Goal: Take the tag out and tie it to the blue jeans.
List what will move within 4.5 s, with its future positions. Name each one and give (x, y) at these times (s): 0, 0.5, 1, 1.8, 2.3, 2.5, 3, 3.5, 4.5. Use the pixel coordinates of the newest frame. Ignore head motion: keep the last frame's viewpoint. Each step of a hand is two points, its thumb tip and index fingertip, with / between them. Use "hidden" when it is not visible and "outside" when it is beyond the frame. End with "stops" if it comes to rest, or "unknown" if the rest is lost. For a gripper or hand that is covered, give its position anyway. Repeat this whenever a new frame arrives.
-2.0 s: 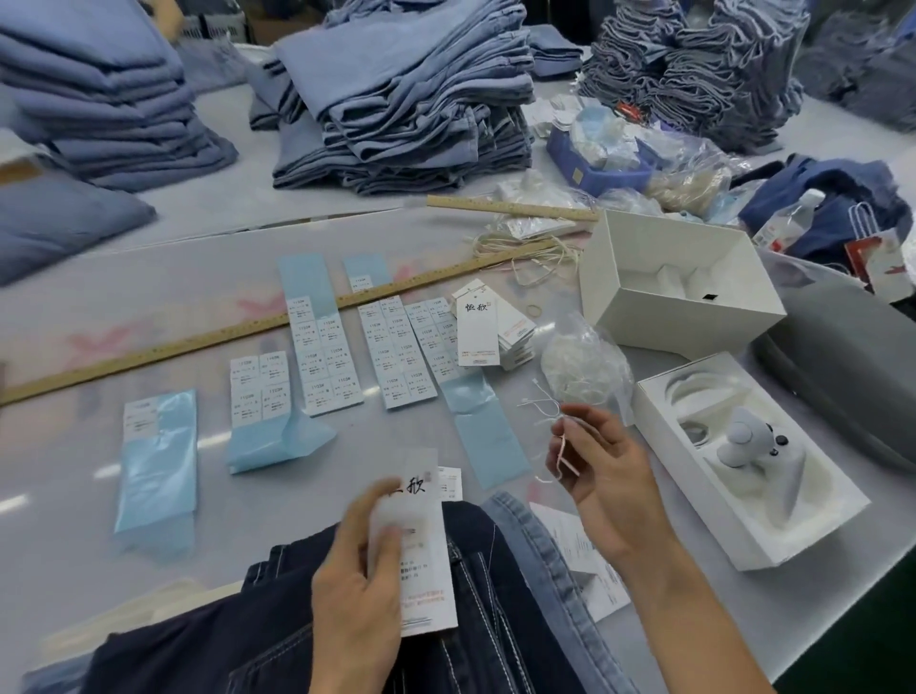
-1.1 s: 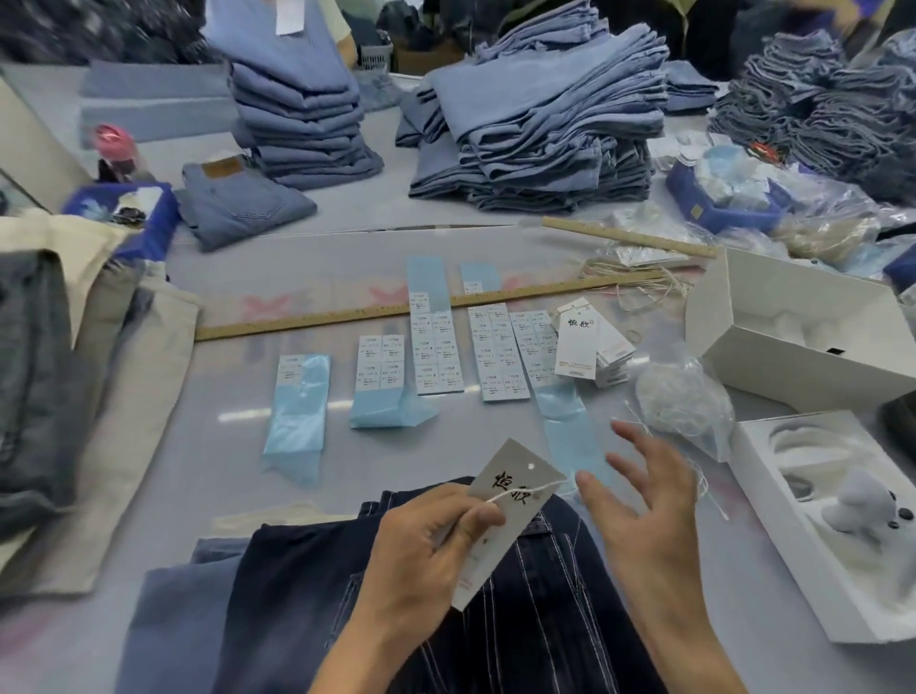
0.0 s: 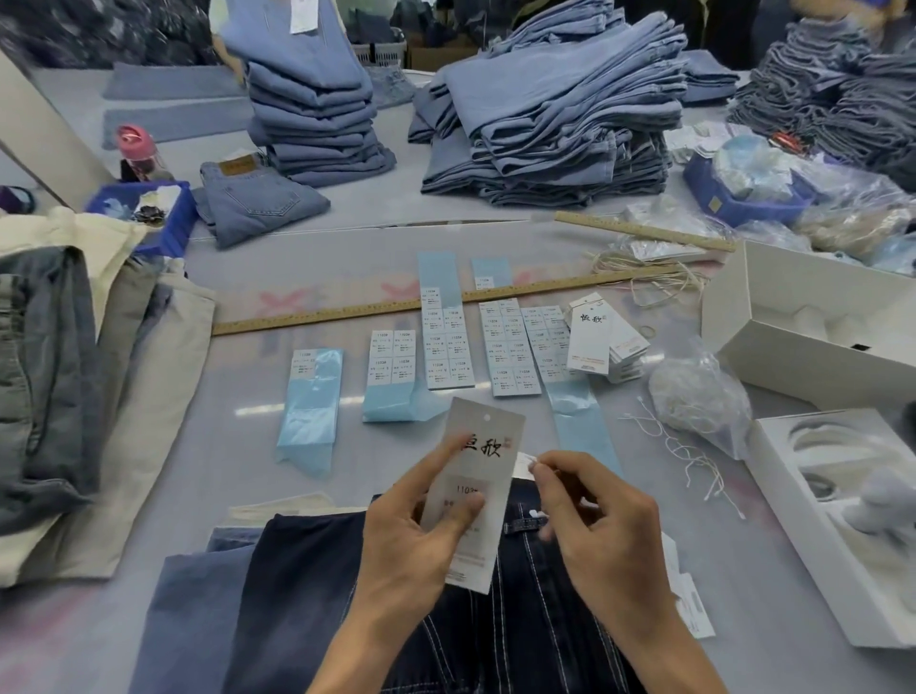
white paper hang tag: (477, 494) (494, 515) (534, 553) (526, 539) (789, 485) (769, 534) (729, 633) outside outside
white tag string: (538, 512) (548, 460) (543, 472) (559, 507) (715, 507) (677, 524) (536, 522) (520, 515) (518, 512)
left hand: (488, 500)/(467, 431) (489, 492)/(487, 449) (468, 462)/(496, 459) (516, 471)/(525, 474) (696, 482)/(702, 476) (668, 517)/(673, 497) (536, 534)/(525, 518) (505, 499)/(522, 487) (507, 506)/(512, 511)
right hand: (538, 472)/(532, 475) (523, 448)/(521, 460) (517, 466)/(512, 463) (583, 469)/(570, 421) (721, 528)/(724, 500) (674, 539)/(676, 529) (546, 528)/(536, 510) (535, 530)/(536, 529) (512, 571)/(518, 547)

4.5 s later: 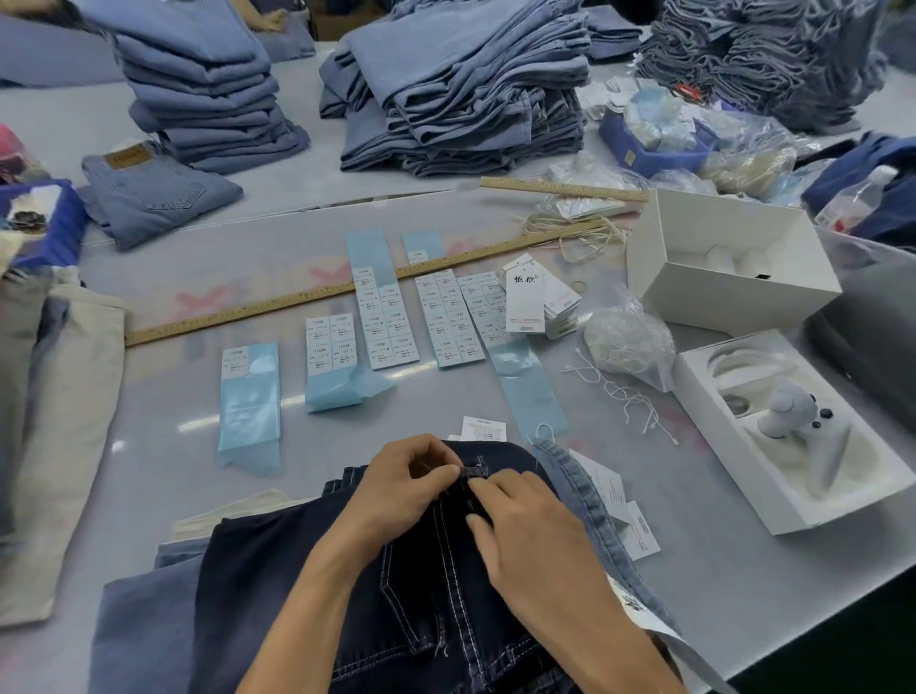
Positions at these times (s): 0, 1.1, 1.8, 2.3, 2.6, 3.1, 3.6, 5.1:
white paper hang tag: (651, 622) (509, 555) (519, 597) (539, 581) (531, 581) (519, 565) stops
white tag string: (465, 471) (469, 475) (495, 496) (511, 488) (498, 495) (480, 488) (480, 478) (476, 493)
left hand: (455, 467)/(460, 471) (439, 429)/(440, 433) (489, 473)/(493, 472) (470, 457)/(475, 457) (472, 453)/(475, 448) (470, 443)/(469, 444) (471, 479)/(476, 474) (473, 485)/(454, 476)
right hand: (465, 526)/(468, 503) outside/(495, 624) (502, 516)/(496, 511) (538, 501)/(537, 488) (534, 521)/(526, 512) (485, 481)/(488, 467) (492, 485)/(484, 470) (484, 490)/(481, 482)

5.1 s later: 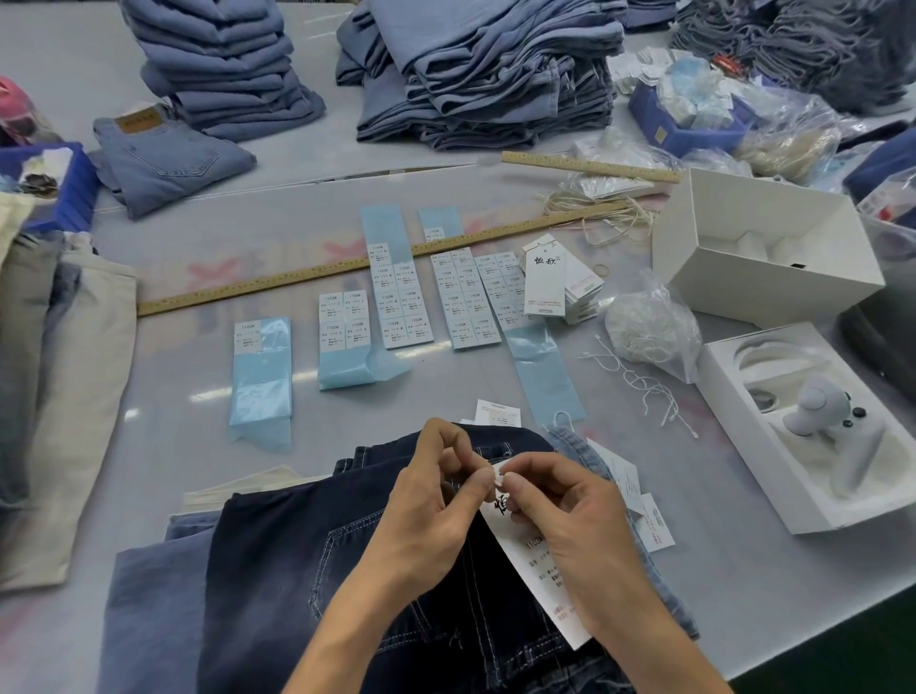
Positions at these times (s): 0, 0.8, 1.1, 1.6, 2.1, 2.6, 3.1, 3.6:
white paper hang tag: (537, 561) (538, 558) (538, 561) (544, 565) (543, 551) (477, 552) (315, 578) (231, 548)
white tag string: (497, 484) (504, 480) (503, 487) (502, 494) (486, 481) (442, 498) (395, 517) hidden
gray-green washed jeans: (17, 365) (17, 365) (17, 365) (17, 365) (17, 365) (17, 365) (17, 365) outside
left hand: (491, 474)/(473, 464) (495, 470)/(469, 462) (500, 472)/(469, 463) (515, 494)/(485, 466) (481, 478)/(472, 470) (465, 541)/(439, 491) (324, 541)/(339, 510) outside
right hand: (503, 479)/(500, 471) (513, 474)/(510, 462) (505, 478)/(502, 469) (507, 497)/(500, 488) (535, 496)/(525, 451) (510, 509)/(516, 461) (309, 587)/(291, 575) outside

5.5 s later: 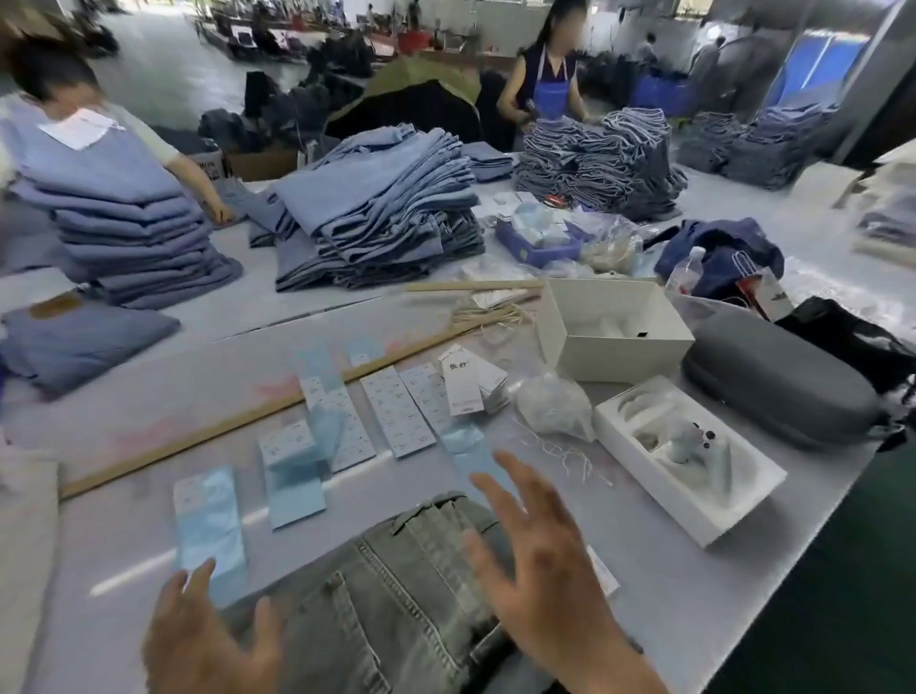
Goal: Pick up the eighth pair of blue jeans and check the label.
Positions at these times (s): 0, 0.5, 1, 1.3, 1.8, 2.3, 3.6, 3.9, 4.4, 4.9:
gray-green washed jeans: (394, 608) (394, 581) (330, 564) (330, 564) (330, 564) (381, 629) (378, 687) outside outside outside
left hand: (287, 589)/(226, 553) (366, 549)/(379, 548) (275, 473)/(256, 475) (271, 461)/(253, 457) (282, 490)/(257, 479) (424, 502)/(410, 491) (464, 605)/(415, 667) (362, 625)/(364, 657) (355, 609)/(372, 603) (295, 692)/(305, 671)
right hand: (464, 542)/(463, 490) (432, 586)/(447, 582) (321, 487)/(327, 457) (316, 477)/(321, 478) (317, 493)/(317, 494) (436, 512)/(438, 502) (454, 604)/(436, 551) (465, 599)/(439, 569) outside/(403, 657) (397, 642)/(406, 608)

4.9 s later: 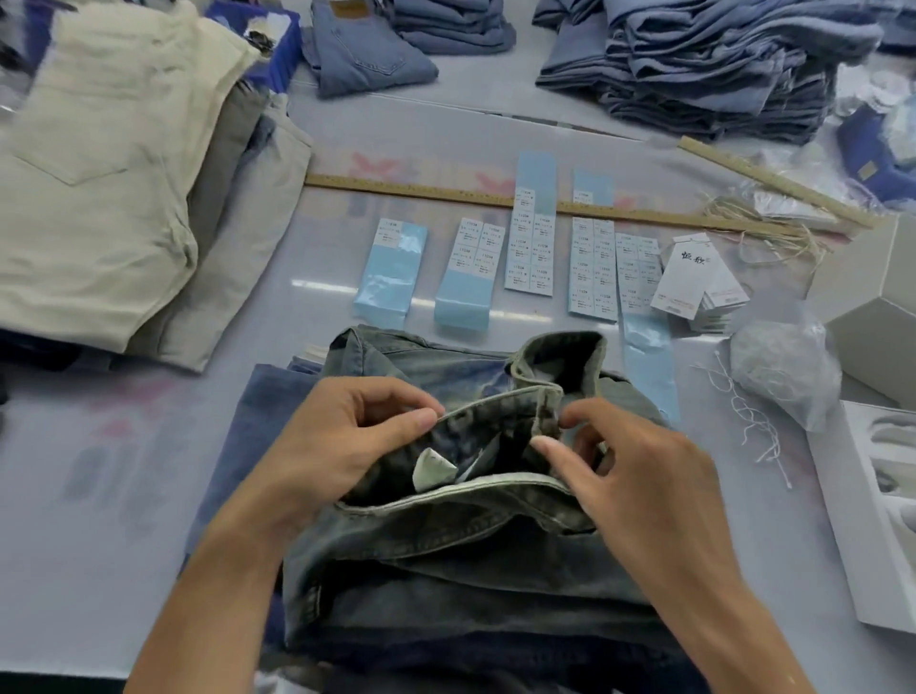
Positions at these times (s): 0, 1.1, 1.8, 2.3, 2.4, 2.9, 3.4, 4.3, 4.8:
gray-green washed jeans: (465, 486) (459, 471) (463, 477) (478, 479) (478, 478) (475, 464) (470, 450) (477, 467) (496, 465)
left hand: (435, 417)/(446, 409) (456, 404)/(434, 344) (446, 407)/(441, 320) (450, 407)/(444, 325) (456, 410)/(450, 328) (660, 300)/(630, 314) (351, 419)/(323, 430) (377, 436)/(364, 453) (346, 407)/(353, 432)
right hand: (533, 448)/(558, 428) (512, 452)/(505, 458) (511, 446)/(511, 436) (514, 453)/(514, 453) (514, 457)/(512, 453) (585, 529)/(614, 429) (563, 416)/(608, 337) (556, 474)/(582, 361) (610, 424)/(633, 363)

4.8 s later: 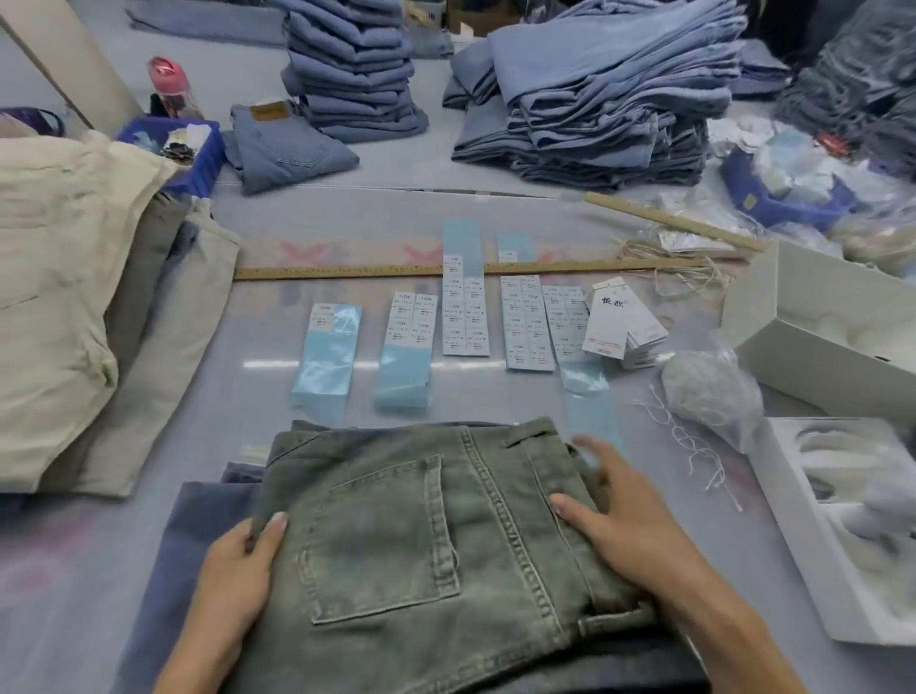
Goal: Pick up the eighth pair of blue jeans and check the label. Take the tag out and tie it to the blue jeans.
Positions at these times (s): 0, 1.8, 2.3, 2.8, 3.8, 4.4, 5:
gray-green washed jeans: (444, 551) hidden (477, 469) stops

